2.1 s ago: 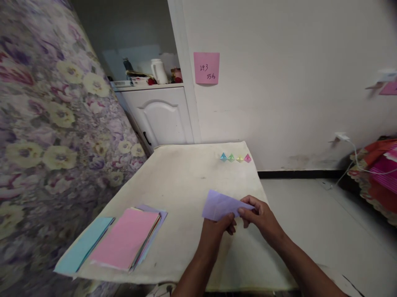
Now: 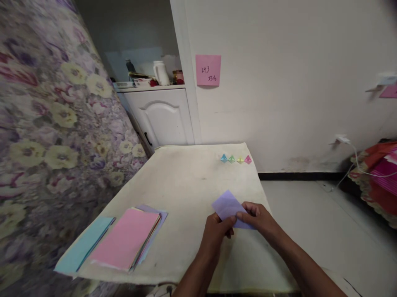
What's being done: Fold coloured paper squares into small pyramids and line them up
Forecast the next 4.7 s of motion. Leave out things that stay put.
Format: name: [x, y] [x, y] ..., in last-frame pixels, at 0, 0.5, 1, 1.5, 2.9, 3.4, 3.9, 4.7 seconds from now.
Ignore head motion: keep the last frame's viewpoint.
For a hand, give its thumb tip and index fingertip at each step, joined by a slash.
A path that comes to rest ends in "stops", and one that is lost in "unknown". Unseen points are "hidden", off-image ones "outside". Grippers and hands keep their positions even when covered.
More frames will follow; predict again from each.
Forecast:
purple paper square: [231, 209] [233, 215] [234, 221] [234, 220] [237, 223] [235, 215] [233, 215] [228, 213]
left hand: [235, 217]/[235, 222] [223, 205]/[230, 210] [227, 207]/[234, 206] [225, 210]/[230, 216] [219, 205]/[223, 209] [242, 224]/[241, 220] [241, 223]/[242, 223] [231, 218]/[231, 215]
right hand: [238, 214]/[238, 217] [238, 217]/[238, 220] [235, 221]/[237, 224] [235, 219]/[241, 225] [238, 219]/[241, 222] [239, 215]/[242, 218] [240, 216]/[241, 219] [245, 213]/[242, 205]

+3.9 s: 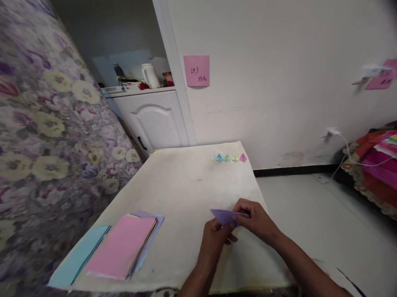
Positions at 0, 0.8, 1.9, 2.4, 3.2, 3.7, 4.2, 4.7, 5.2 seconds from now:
purple paper square: [227, 216] [222, 214] [225, 213] [223, 214] [223, 215] [226, 214] [232, 221] [232, 224] [233, 220]
left hand: [236, 223]/[237, 223] [225, 219]/[225, 216] [228, 218]/[227, 214] [229, 220]/[230, 213] [229, 219]/[229, 220] [230, 221]/[231, 219] [219, 211]/[233, 226] [236, 231]/[237, 224] [229, 229]/[234, 229]
right hand: [234, 216]/[235, 219] [238, 214]/[234, 205] [239, 212]/[238, 212] [237, 216]/[231, 216] [234, 217]/[231, 217] [237, 217]/[232, 218] [237, 224]/[236, 225] [240, 233]/[236, 229] [248, 224]/[232, 216]

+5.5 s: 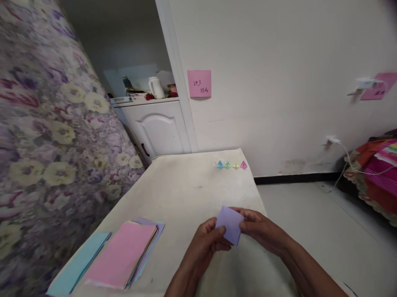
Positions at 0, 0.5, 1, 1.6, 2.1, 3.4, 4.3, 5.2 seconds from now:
purple paper square: [230, 224] [226, 222] [227, 218] [223, 221] stops
left hand: [226, 227]/[227, 228] [223, 225]/[217, 226] [217, 219]/[213, 210] [225, 223]/[226, 220] [220, 220]/[222, 225] [229, 226]/[230, 224] [227, 226]/[228, 229] [224, 225]/[227, 234]
right hand: [242, 226]/[231, 215] [233, 227]/[233, 214] [231, 226]/[235, 201] [229, 225]/[229, 218] [232, 222]/[233, 216] [232, 222]/[231, 209] [235, 220]/[236, 220] [233, 224]/[230, 227]

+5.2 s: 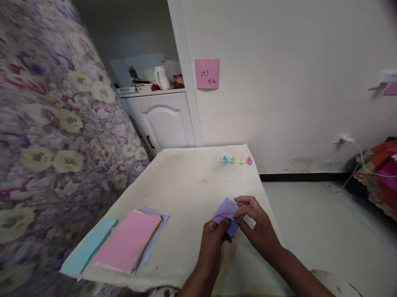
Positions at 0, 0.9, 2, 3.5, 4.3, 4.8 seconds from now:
left hand: [229, 219]/[232, 228] [222, 218]/[233, 224] [229, 216]/[232, 216] [229, 216]/[231, 231] [231, 221]/[230, 224] [233, 222]/[231, 223]
right hand: [239, 218]/[236, 221] [243, 222]/[236, 224] [246, 221]/[241, 224] [238, 220]/[235, 215] [238, 221]/[240, 212] [236, 223]/[232, 214]

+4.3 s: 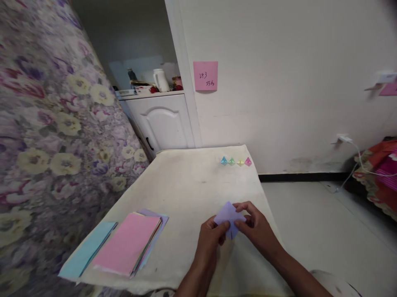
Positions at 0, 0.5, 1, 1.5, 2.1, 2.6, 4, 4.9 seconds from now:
left hand: [230, 222]/[229, 225] [231, 223]/[230, 224] [230, 223]/[223, 211] [229, 222]/[229, 222] [225, 223]/[228, 222] [226, 222]/[230, 225] [239, 228]/[242, 226] [236, 225]/[237, 222]
right hand: [237, 222]/[238, 213] [235, 224]/[231, 215] [237, 223]/[232, 218] [237, 224]/[232, 219] [237, 221]/[234, 219] [235, 221]/[234, 223] [240, 221]/[236, 215] [241, 221]/[238, 221]

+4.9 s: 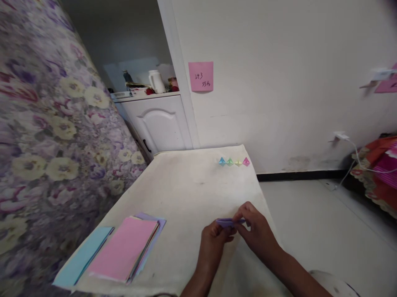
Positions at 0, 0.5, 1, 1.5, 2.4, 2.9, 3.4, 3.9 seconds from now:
left hand: [233, 227]/[235, 224] [231, 227]/[234, 220] [231, 229]/[236, 221] [228, 223]/[231, 215] [230, 224]/[230, 228] [233, 226]/[234, 229] [236, 232]/[236, 236] [236, 230]/[235, 234]
right hand: [239, 223]/[235, 224] [236, 226]/[230, 225] [236, 226]/[230, 230] [236, 224]/[238, 231] [233, 223]/[233, 221] [232, 219]/[233, 225] [233, 216]/[235, 222] [231, 219]/[233, 225]

